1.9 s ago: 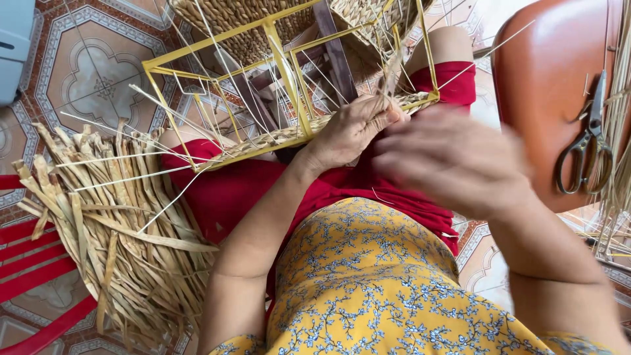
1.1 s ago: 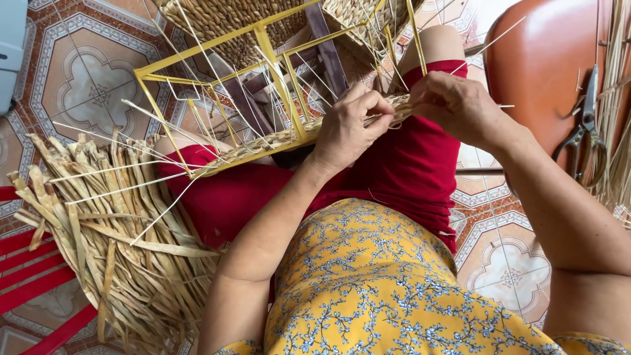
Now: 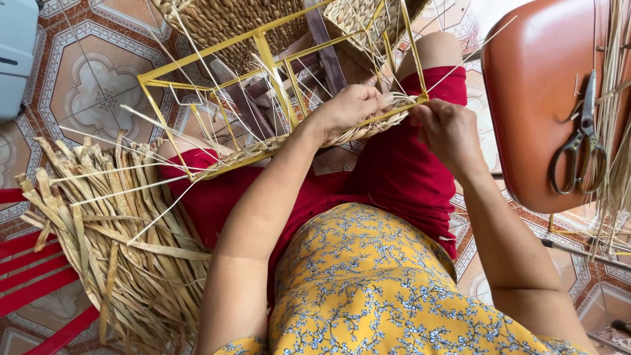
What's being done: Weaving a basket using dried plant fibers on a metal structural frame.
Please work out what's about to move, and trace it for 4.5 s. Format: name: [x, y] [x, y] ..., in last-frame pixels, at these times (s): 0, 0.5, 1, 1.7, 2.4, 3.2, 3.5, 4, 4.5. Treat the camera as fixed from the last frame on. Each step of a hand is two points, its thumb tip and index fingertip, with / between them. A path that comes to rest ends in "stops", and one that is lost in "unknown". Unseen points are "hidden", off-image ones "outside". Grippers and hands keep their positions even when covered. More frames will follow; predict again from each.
left hand: [393, 102]/[387, 113] [376, 70]/[368, 83] [390, 54]/[399, 64] [324, 153]/[302, 129] [324, 138]/[316, 139] [335, 135]/[328, 133] [325, 137]/[324, 130] [348, 131]/[348, 125] [237, 173]/[236, 160]
right hand: [419, 105]/[416, 121] [431, 110]/[429, 123] [424, 122]/[422, 118] [398, 117]/[399, 97] [401, 114]/[403, 109] [431, 96]/[424, 93] [449, 107]/[439, 112] [383, 112]/[380, 109] [420, 115]/[416, 105]

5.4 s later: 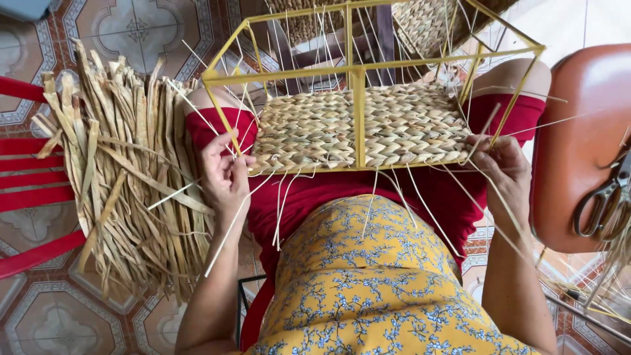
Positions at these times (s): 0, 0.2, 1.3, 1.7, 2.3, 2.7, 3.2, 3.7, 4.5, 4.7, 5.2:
yellow metal basket frame with woven panel: [360, 104] [361, 93] [372, 69] [368, 63] [343, 70] stops
dark-handled scissors: [611, 192] [611, 192] [611, 192] [611, 192] [611, 192] [611, 192] [611, 192] [614, 189] [537, 251] [505, 240] [564, 212]
long flat dried fiber strand: [158, 183] [158, 183] [172, 208] [65, 256] [28, 232] [404, 207] [426, 182] [396, 184] [396, 181] [396, 180] [328, 159]
left hand: [241, 153]/[228, 133] [240, 136]/[226, 113] [164, 195]/[160, 205] outside outside [318, 218]/[339, 207] [296, 207]/[306, 190] [266, 199]/[272, 190] [262, 197]/[269, 189] [264, 197]/[270, 188] [217, 197]/[221, 166]
right hand: [480, 150]/[484, 146] [492, 125]/[486, 114] [515, 111]/[503, 110] [507, 105]/[497, 105] [506, 150]/[497, 134] [378, 231]/[370, 167] [609, 169]/[579, 164] [578, 201]/[593, 190] [531, 261]/[535, 243] [506, 244]/[499, 232] [539, 219]/[556, 202]

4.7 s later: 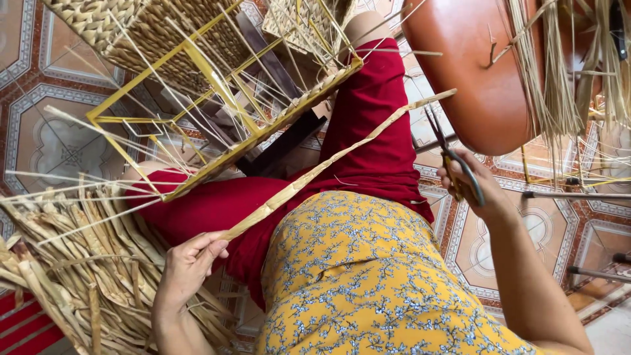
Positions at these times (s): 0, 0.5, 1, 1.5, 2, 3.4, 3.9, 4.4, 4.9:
dark-handled scissors: [451, 158] [470, 110] [288, 223] [249, 211] [428, 115] [462, 88] stops
long flat dried fiber strand: [330, 161] [239, 182] [130, 252] [177, 235] [210, 198] [243, 179] [233, 184] [239, 184] [245, 182]
left hand: [223, 242]/[227, 231] [160, 273]/[146, 245] [83, 260]/[82, 233] [179, 222]/[161, 205] [209, 197]/[195, 181] [249, 210]/[218, 212] [231, 195]/[211, 201] [238, 199]/[214, 191] [236, 181]/[232, 184]
right hand: [455, 161]/[447, 152] [457, 128]/[463, 104] [314, 251]/[292, 189] [289, 239]/[252, 173] [410, 123]/[420, 91] [268, 182]/[259, 172] [249, 172]/[243, 166] [259, 157]/[259, 158] [249, 154]/[253, 150]

